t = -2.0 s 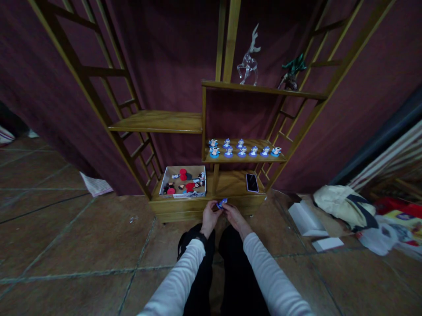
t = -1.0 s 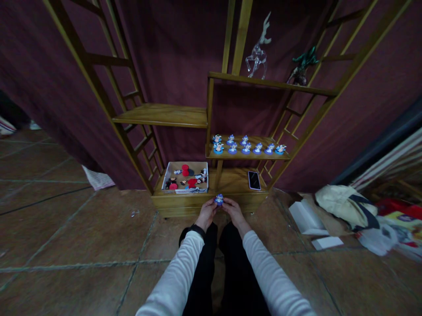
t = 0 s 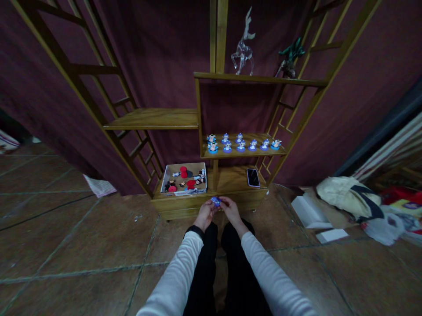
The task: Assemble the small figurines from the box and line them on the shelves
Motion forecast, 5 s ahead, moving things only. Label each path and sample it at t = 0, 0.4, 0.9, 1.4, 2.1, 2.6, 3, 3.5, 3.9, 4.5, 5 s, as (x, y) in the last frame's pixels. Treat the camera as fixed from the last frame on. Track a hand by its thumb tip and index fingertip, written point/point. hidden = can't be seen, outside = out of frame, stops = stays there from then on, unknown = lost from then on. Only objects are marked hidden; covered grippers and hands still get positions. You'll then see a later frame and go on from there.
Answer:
small purple and white figurine: (216, 202) (215, 201) (215, 201) (220, 200) (222, 200) (223, 200) (224, 202) (224, 203) (223, 203) stops
left hand: (216, 204)/(216, 198) (216, 205)/(215, 203) (217, 204)/(217, 203) (221, 204)/(221, 200) (224, 206)/(222, 199) (219, 209)/(220, 200) (218, 209)/(220, 199) (219, 210)/(220, 200) (219, 211)/(220, 203) (222, 208)/(223, 207) (223, 207)/(222, 201)

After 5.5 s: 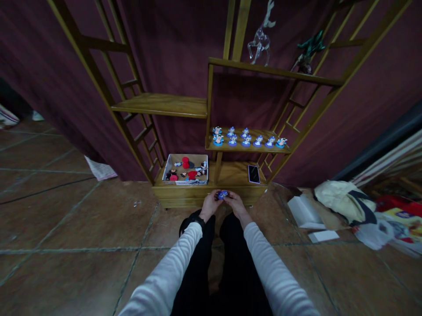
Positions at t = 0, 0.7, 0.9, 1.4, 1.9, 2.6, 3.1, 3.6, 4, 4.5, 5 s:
left hand: (222, 201)/(221, 191) (222, 200)/(222, 198) (222, 202)/(223, 194) (220, 203)/(223, 193) (221, 201)/(223, 194) (220, 194)/(220, 192) stops

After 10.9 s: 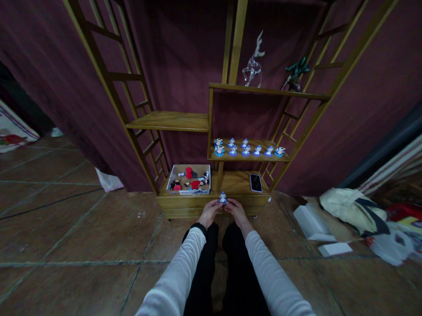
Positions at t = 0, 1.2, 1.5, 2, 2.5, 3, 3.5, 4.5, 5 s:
left hand: (223, 205)/(223, 201) (223, 204)/(220, 202) (222, 204)/(219, 202) (222, 204)/(220, 200) (223, 205)/(221, 198) (217, 200)/(219, 200) (217, 198)/(221, 202) (217, 198)/(220, 203) (222, 203)/(221, 203)

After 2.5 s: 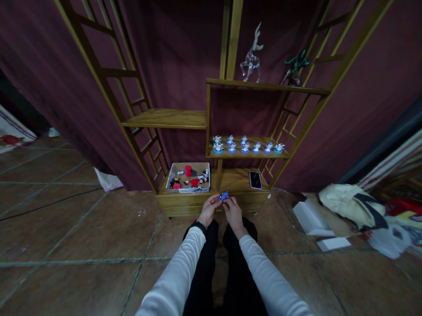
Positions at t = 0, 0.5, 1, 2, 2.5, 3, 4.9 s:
small purple and white figurine: (224, 197) (221, 197) (220, 201) (221, 201) (225, 198) (225, 199) (263, 141)
left hand: (222, 202)/(220, 196) (216, 198)/(219, 197) (217, 196)/(220, 200) (216, 195)/(219, 200) (222, 201)/(220, 200) (224, 202)/(222, 200) unknown
right hand: (225, 205)/(222, 203) (230, 201)/(227, 198) (224, 203)/(222, 198) (221, 205)/(221, 200) (222, 203)/(222, 198) (228, 200)/(227, 192) (264, 140)/(261, 138)

